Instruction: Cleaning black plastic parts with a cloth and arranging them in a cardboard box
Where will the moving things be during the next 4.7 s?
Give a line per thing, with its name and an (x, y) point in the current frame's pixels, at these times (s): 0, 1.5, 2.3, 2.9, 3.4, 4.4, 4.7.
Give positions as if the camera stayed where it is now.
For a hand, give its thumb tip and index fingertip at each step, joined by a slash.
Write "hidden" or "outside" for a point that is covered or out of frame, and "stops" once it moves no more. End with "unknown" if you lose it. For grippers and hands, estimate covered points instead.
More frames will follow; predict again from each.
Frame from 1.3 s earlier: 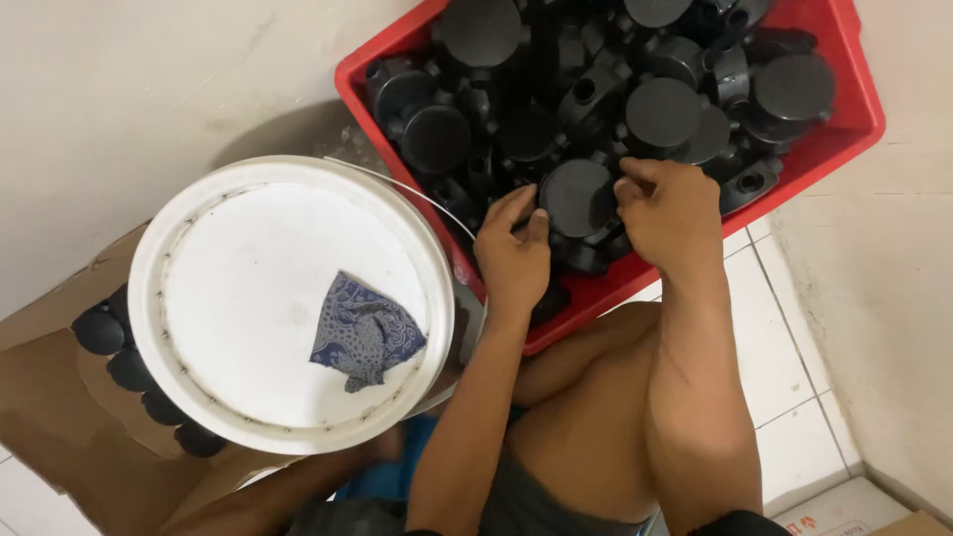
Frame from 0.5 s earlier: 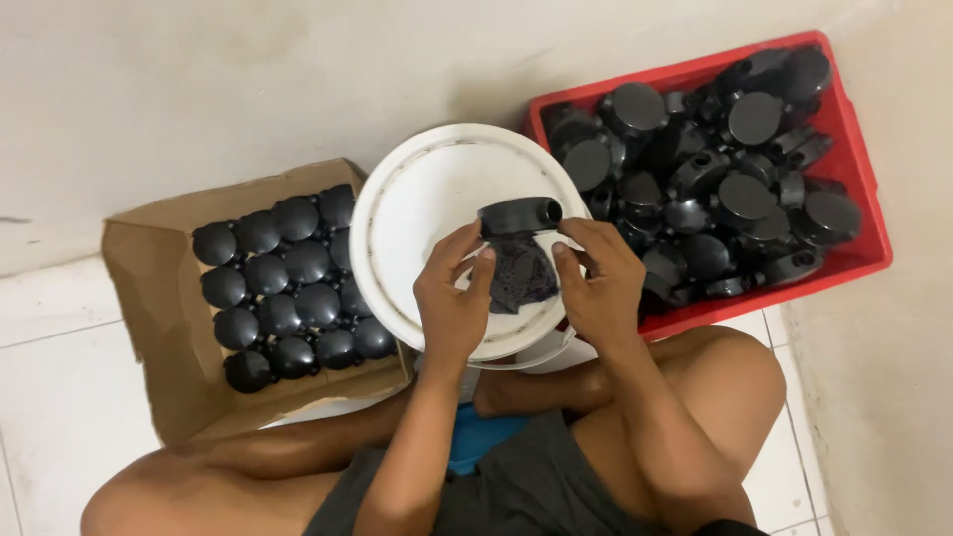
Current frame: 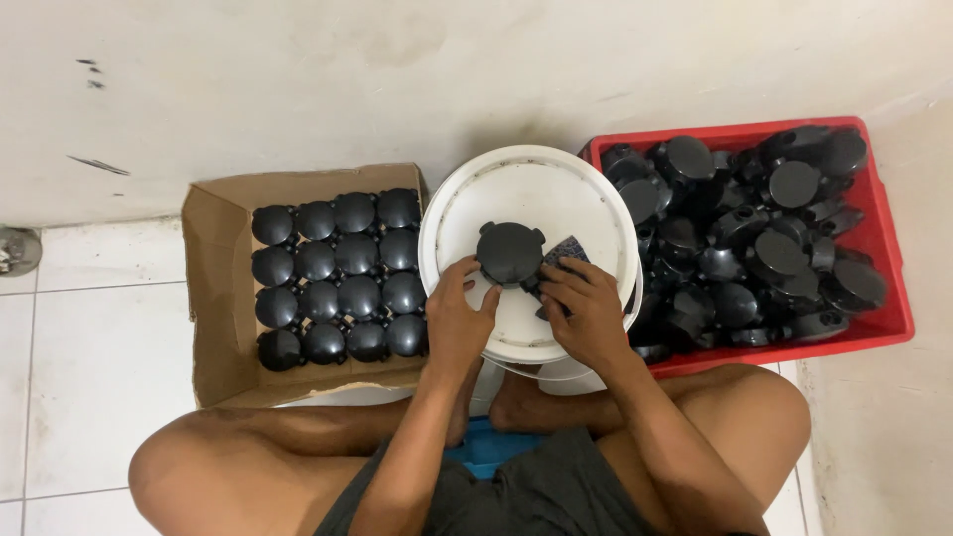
round black plastic part: (509, 253) (517, 265) (509, 270) (509, 267) (518, 267) (526, 267) (516, 269)
blue patterned cloth: (563, 262) (532, 255) (536, 255) (528, 256) (545, 265) (526, 284) (538, 267)
left hand: (498, 285)/(479, 263) (522, 306)/(498, 225) (515, 298)/(477, 213) (505, 295)/(482, 210) (514, 299)/(487, 213) (513, 286)/(486, 218) (517, 299)/(492, 220)
right hand: (545, 293)/(541, 289) (526, 304)/(538, 255) (509, 279)/(523, 234) (507, 280)/(518, 234) (531, 283)/(541, 241) (502, 327)/(509, 279) (521, 280)/(530, 238)

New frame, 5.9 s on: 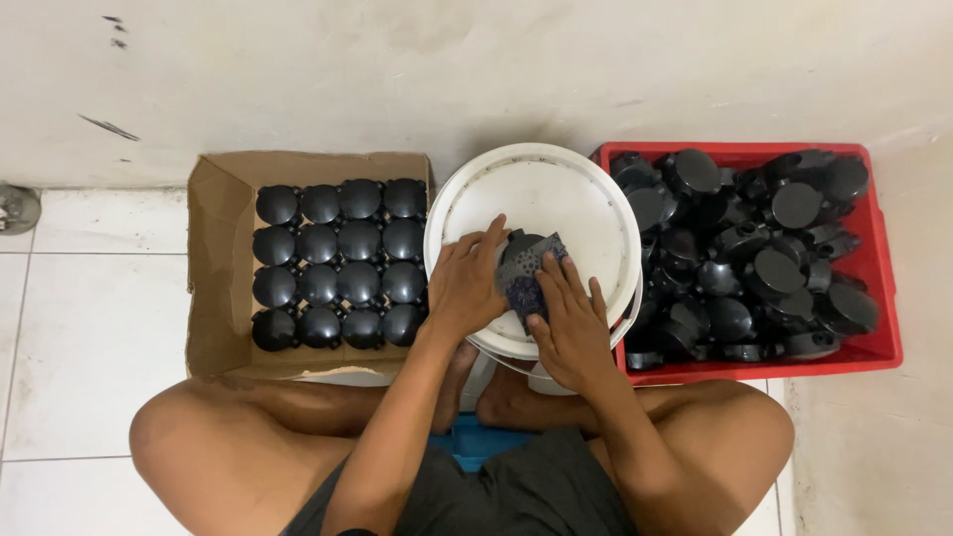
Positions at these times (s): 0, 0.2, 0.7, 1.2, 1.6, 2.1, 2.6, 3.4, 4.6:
blue patterned cloth: (530, 275) (523, 255) (527, 263) (552, 254) (557, 253) (565, 262) (552, 274) (534, 292) (554, 248)
left hand: (507, 291)/(500, 214) (506, 291)/(501, 214) (503, 281)/(499, 213) (522, 297)/(500, 214) (523, 298)/(500, 218) (526, 299)/(501, 217) (532, 299)/(518, 224) (518, 298)/(519, 234) (522, 294)/(525, 256)
right hand: (529, 315)/(538, 271) (514, 284)/(526, 238) (512, 306)/(524, 263) (575, 263)/(560, 242) (573, 262)/(561, 252) (579, 282)/(564, 264) (566, 309)/(561, 275) (558, 316)/(536, 301) (562, 254)/(552, 261)

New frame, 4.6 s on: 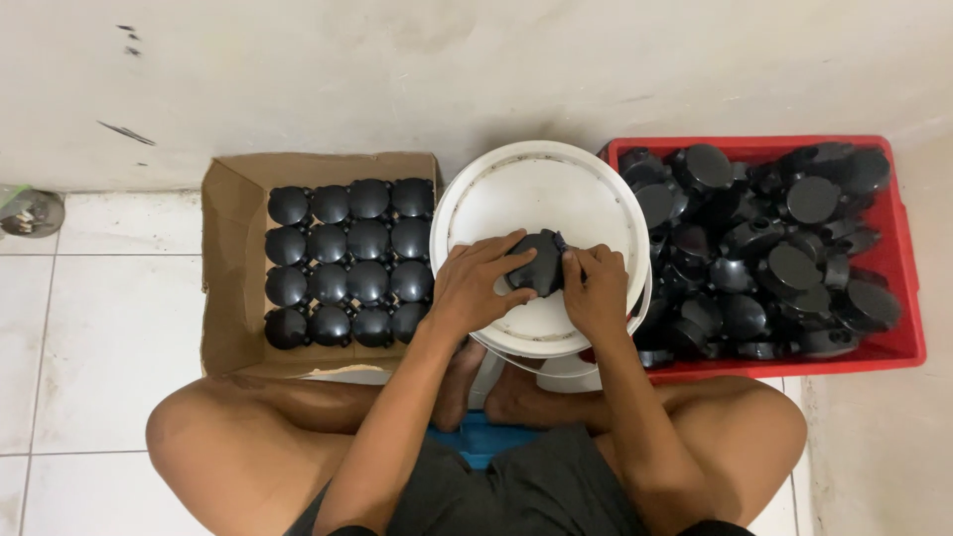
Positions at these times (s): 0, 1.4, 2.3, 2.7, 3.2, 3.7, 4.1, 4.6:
blue patterned cloth: (563, 249) (576, 291) (625, 260) (543, 251) (538, 245) stops
left hand: (530, 295)/(533, 257) (547, 319)/(529, 247) (525, 290)/(522, 239) (529, 274)/(526, 239) (520, 276)/(517, 261) (511, 285)/(518, 266) (513, 293)/(520, 262) (514, 290)/(524, 256)
right hand: (570, 255)/(561, 262) (552, 291)/(580, 262) (641, 250)/(630, 239) (556, 282)/(550, 230) (556, 274)/(546, 226) (526, 285)/(523, 243) (513, 290)/(524, 240) (511, 283)/(529, 235)

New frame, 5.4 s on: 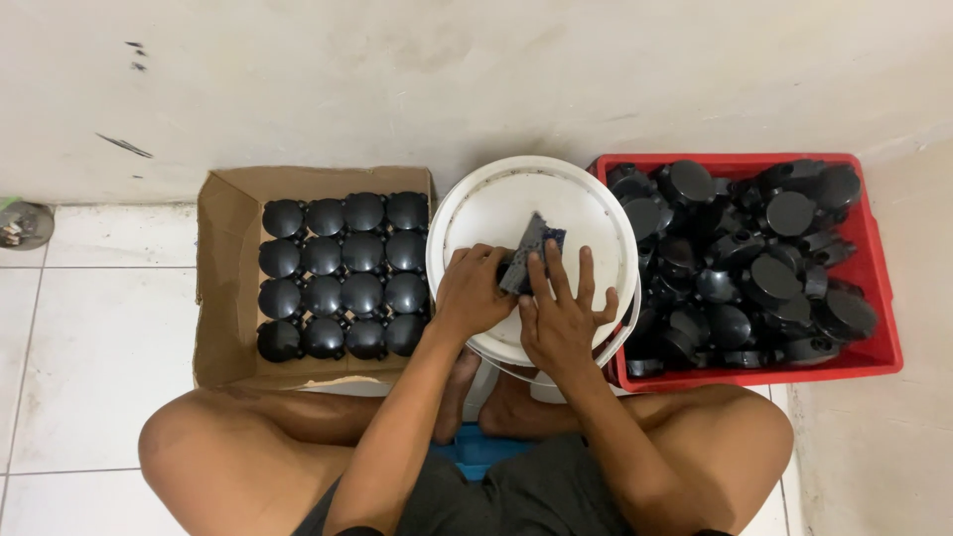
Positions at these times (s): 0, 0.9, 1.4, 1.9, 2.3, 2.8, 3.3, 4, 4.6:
round black plastic part: (512, 272) (516, 276) (533, 278) (524, 273) (520, 275) (515, 272) (519, 273) (526, 270) (514, 271)
blue patterned cloth: (532, 252) (532, 257) (559, 250) (567, 280) (544, 276) (537, 278) (547, 273) (562, 263) (542, 273)
left hand: (514, 291)/(509, 260) (526, 291)/(517, 259) (529, 298)/(528, 259) (525, 294)/(525, 247) (518, 288)/(524, 257) (515, 288)/(520, 258) (519, 287)/(519, 259) (525, 294)/(523, 249) (523, 293)/(510, 257)
right hand: (525, 292)/(531, 251) (544, 265)/(541, 236) (570, 254)/(571, 243) (578, 272)/(567, 244) (553, 300)/(559, 249) (538, 315)/(556, 259) (528, 309)/(552, 258) (565, 286)/(566, 249) (545, 292)/(546, 253)

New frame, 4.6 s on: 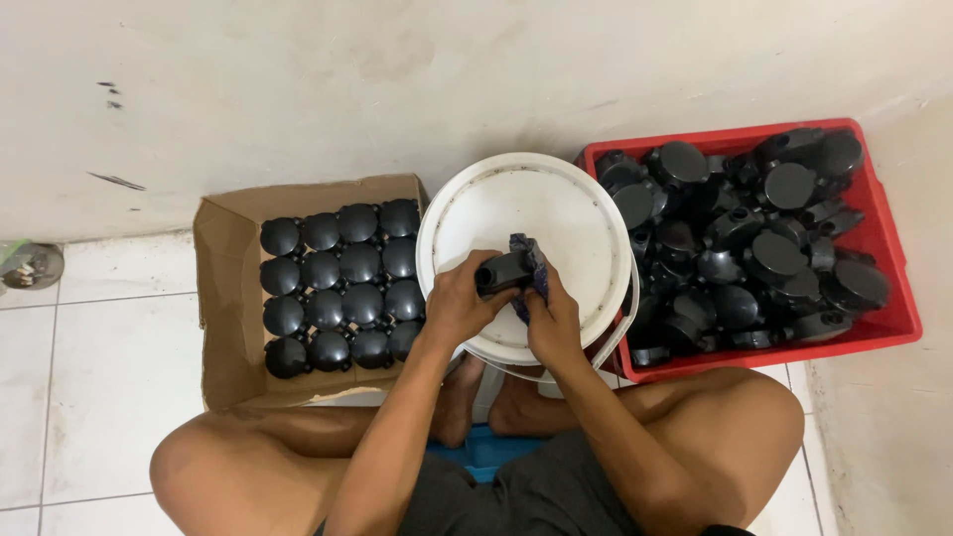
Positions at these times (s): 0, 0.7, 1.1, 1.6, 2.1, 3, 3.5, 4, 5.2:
round black plastic part: (503, 272) (494, 263) (499, 266) (514, 283) (522, 278) (510, 266) stops
blue patterned cloth: (532, 272) (507, 318) (568, 273) (562, 278) (578, 260) (520, 254) stops
left hand: (514, 294)/(498, 259) (511, 280)/(486, 251) (510, 287)/(488, 252) (510, 299)/(509, 263) (522, 320)/(510, 240) (504, 298)/(491, 233) (498, 292)/(491, 230) (510, 293)/(493, 232) (507, 293)/(495, 235)
right hand: (536, 292)/(534, 252) (502, 318)/(495, 318) (571, 275)/(565, 262) (540, 284)/(544, 284) (551, 251)/(560, 263) (502, 300)/(506, 251) (500, 295)/(516, 241) (506, 290)/(528, 238) (504, 293)/(522, 243)

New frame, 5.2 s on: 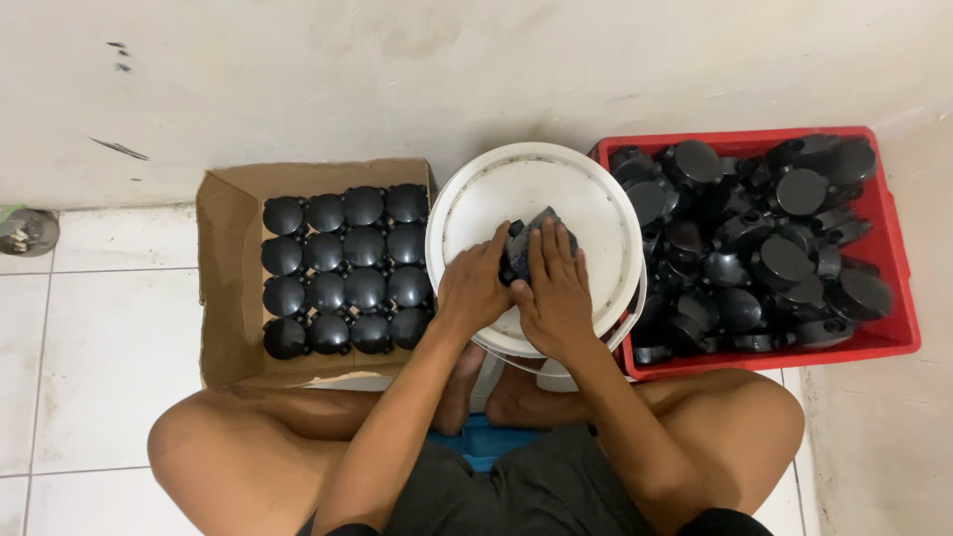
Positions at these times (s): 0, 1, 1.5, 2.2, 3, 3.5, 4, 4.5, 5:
blue patterned cloth: (538, 240) (549, 260) (544, 277) (545, 280) (561, 299) (554, 256) (546, 273) (540, 260) (559, 254)
left hand: (516, 281)/(505, 222) (516, 284)/(510, 221) (506, 275)/(508, 219) (516, 279)/(514, 212) (527, 290)/(534, 249) (535, 296)/(524, 226) (523, 287)/(509, 219) (513, 288)/(503, 218) (539, 297)/(525, 238)
right hand: (513, 281)/(533, 231) (524, 297)/(543, 251) (520, 314)/(534, 264) (548, 305)/(548, 264) (577, 282)/(568, 257) (559, 287)/(547, 257) (527, 313)/(529, 272) (509, 305)/(505, 270) (563, 265)/(571, 232)

